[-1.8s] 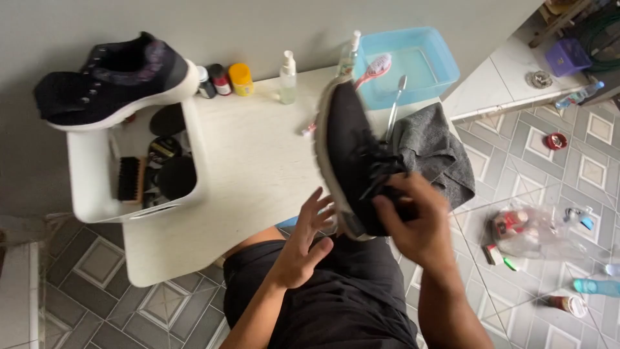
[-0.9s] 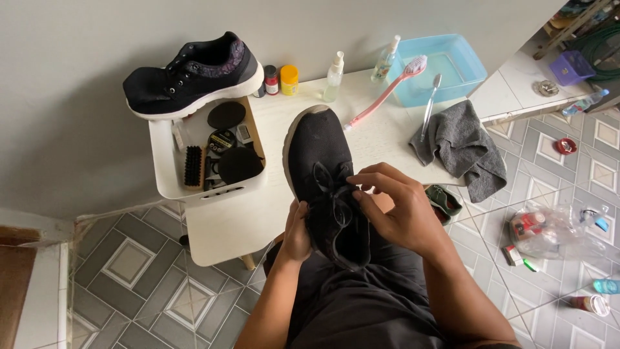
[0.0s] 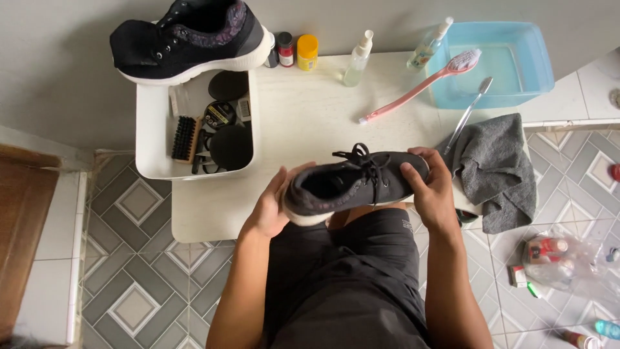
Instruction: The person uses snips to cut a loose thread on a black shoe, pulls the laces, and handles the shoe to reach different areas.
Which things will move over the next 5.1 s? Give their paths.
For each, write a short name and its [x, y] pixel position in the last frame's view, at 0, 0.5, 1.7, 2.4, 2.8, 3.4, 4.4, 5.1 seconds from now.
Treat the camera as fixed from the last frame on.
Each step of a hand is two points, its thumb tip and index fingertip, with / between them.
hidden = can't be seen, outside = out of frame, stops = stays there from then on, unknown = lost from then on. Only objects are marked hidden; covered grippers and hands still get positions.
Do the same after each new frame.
black laced sneaker: [356, 182] [352, 160] [355, 153] [355, 153] [355, 153] [355, 153] [351, 152] [354, 157]
black-handled thread snips: hidden hidden hidden [214, 164] [225, 164] [254, 164] [389, 184] [376, 184]
left hand: [283, 167]/[315, 162] [327, 183]/[295, 140] [314, 180]/[293, 149] [314, 183]/[299, 158] [317, 182]/[304, 157] [319, 183]/[305, 150] [315, 158]/[309, 149] [325, 173]/[310, 145]
right hand: [406, 164]/[410, 150] [398, 165]/[413, 140] [205, 150]/[213, 142] [227, 163]/[229, 152] [218, 157]/[227, 155] [256, 166]/[254, 164] [385, 190]/[381, 173] [369, 188]/[371, 169]

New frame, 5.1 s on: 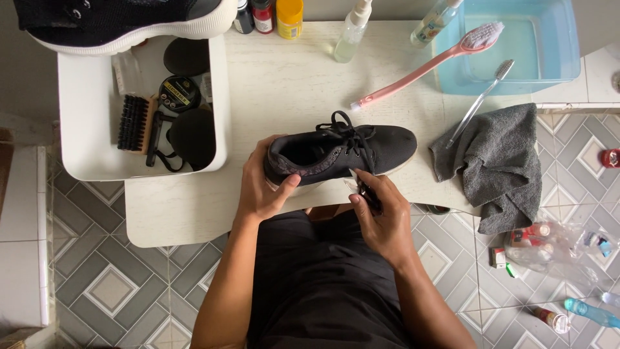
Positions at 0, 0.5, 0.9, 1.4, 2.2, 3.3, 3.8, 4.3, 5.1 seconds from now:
black laced sneaker: [339, 155] [345, 157] [343, 165] [342, 158] [331, 142] [328, 140] [332, 144] [329, 143] [361, 182]
black-handled thread snips: [363, 189] [367, 181] [364, 190] [358, 188] [340, 172] [341, 173] [340, 173] [356, 180] [400, 233]
left hand: [303, 175]/[287, 138] [321, 209]/[300, 136] [316, 199]/[312, 156] [309, 199]/[301, 156] [301, 196]/[283, 151] [299, 196]/[279, 151] [302, 196]/[283, 153] [298, 196]/[278, 152] [303, 252]/[309, 229]
right hand: [355, 194]/[359, 171] [358, 185]/[364, 163] [357, 195]/[361, 175] [350, 189]/[355, 172] [334, 177]/[340, 159] [333, 178]/[339, 158] [334, 176]/[339, 159] [348, 183]/[352, 165] [413, 246]/[382, 216]

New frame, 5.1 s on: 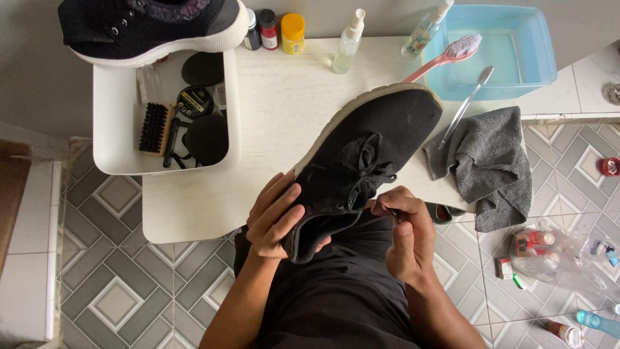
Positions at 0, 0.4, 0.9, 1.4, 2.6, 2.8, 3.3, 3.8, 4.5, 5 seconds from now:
black laced sneaker: [358, 167] [360, 173] [356, 177] [353, 183] [350, 182] [354, 183] [356, 178] [356, 164] stops
black-handled thread snips: [395, 213] [392, 217] [369, 232] [366, 256] [393, 220] [376, 228] [368, 224] [379, 215] [366, 213] [365, 212]
left hand: [307, 229]/[312, 207] [329, 251]/[297, 221] [319, 260]/[281, 229] [319, 255]/[285, 231] [306, 258]/[279, 211] [310, 263]/[281, 215] [316, 258]/[284, 213] [316, 240]/[284, 193] [321, 237]/[288, 190] [322, 236]/[289, 189]
right hand: [406, 223]/[379, 200] [395, 232]/[393, 205] [360, 244]/[376, 223] [340, 257]/[361, 187] [391, 235]/[395, 212] [368, 239]/[382, 218] [359, 231]/[368, 219] [367, 223]/[385, 211] [354, 220]/[368, 211] [353, 217]/[365, 209]

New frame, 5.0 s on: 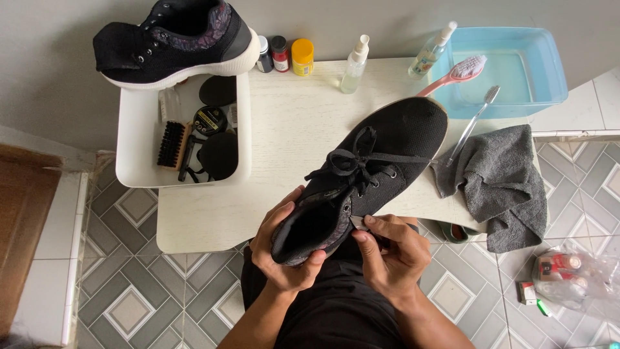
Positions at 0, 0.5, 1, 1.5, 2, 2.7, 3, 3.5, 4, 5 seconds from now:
black laced sneaker: [358, 178] [356, 176] [346, 177] [346, 175] [357, 183] [350, 187] [346, 197] [344, 202] [346, 204] [346, 209]
black-handled thread snips: [366, 228] [373, 228] [386, 228] [394, 237] [395, 233] [409, 226] [404, 246] hidden hidden hidden
left hand: [321, 250]/[291, 204] [316, 244]/[290, 197] [292, 233]/[279, 188] [301, 245]/[278, 197] [339, 259]/[305, 225] [325, 261]/[322, 235] [342, 256]/[326, 217] [346, 254]/[370, 245] [353, 274]/[374, 265] [347, 247]/[353, 232]
right hand: [354, 233]/[366, 224] [362, 236]/[379, 223] [376, 235]/[396, 223] [367, 251]/[392, 230] [355, 247]/[379, 211] [397, 227]/[400, 219] [394, 243]/[400, 234] [391, 249]/[393, 256] [395, 257]/[395, 254] [399, 262]/[401, 247]

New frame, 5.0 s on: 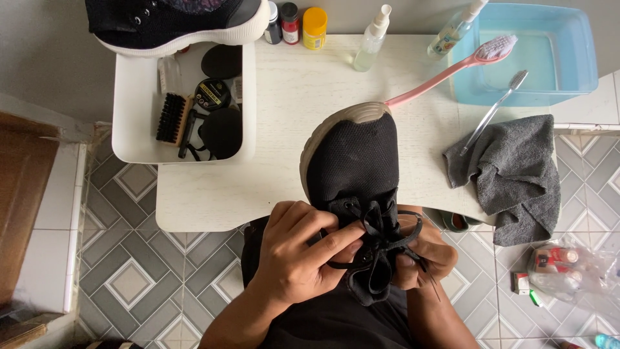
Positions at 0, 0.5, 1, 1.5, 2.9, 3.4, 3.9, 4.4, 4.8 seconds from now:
black laced sneaker: [356, 199] [356, 199] [353, 207] [352, 168] [334, 156] [331, 172] [336, 166] [346, 159] [353, 164]
black-handled thread snips: hidden hidden hidden hidden [412, 161] [329, 95] [284, 118] [289, 122] [289, 122]
left hand: [357, 239]/[365, 224] [359, 238]/[360, 204] [352, 230]/[358, 227] [344, 190]/[349, 164] [313, 168]/[316, 153] [316, 178]/[322, 162] [313, 179]/[319, 167] [319, 179]/[324, 169] [316, 172]/[325, 166]
right hand: [409, 257]/[413, 241] [403, 251]/[408, 251] [407, 261]/[411, 257] [384, 191]/[386, 183] [408, 172]/[411, 142] [322, 110]/[324, 81] [279, 126]/[286, 94] [386, 156]/[384, 142] [388, 159]/[387, 155]

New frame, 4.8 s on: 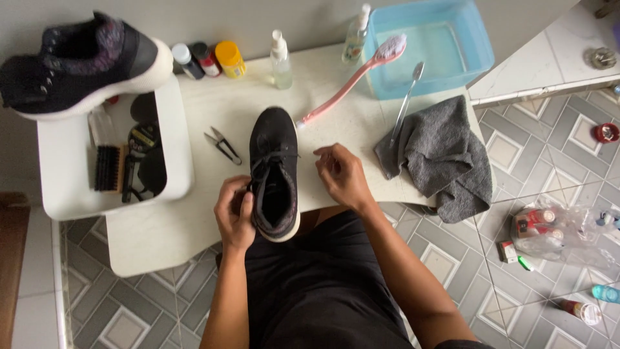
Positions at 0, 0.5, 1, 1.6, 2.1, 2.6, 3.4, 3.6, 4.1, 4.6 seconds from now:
black laced sneaker: [275, 174] [273, 176] [274, 176] [274, 173] [275, 172] [273, 170] [259, 166] [259, 166] [264, 173] [265, 171]
left hand: [242, 189]/[254, 181] [244, 190]/[252, 182] [247, 191]/[253, 185] [247, 191]/[253, 183] [250, 186]/[253, 179] [251, 185]/[253, 177] [218, 296]/[256, 304] [237, 237]/[243, 234] [269, 182]/[266, 137] [266, 187]/[268, 136]
right hand: [319, 163]/[317, 159] [321, 161]/[317, 155] [321, 162]/[316, 156] [319, 165]/[314, 159] [319, 165]/[312, 161] [320, 164]/[313, 160] [316, 155]/[314, 152] [299, 156]/[300, 149] [280, 151]/[283, 157] [373, 133]/[368, 155]

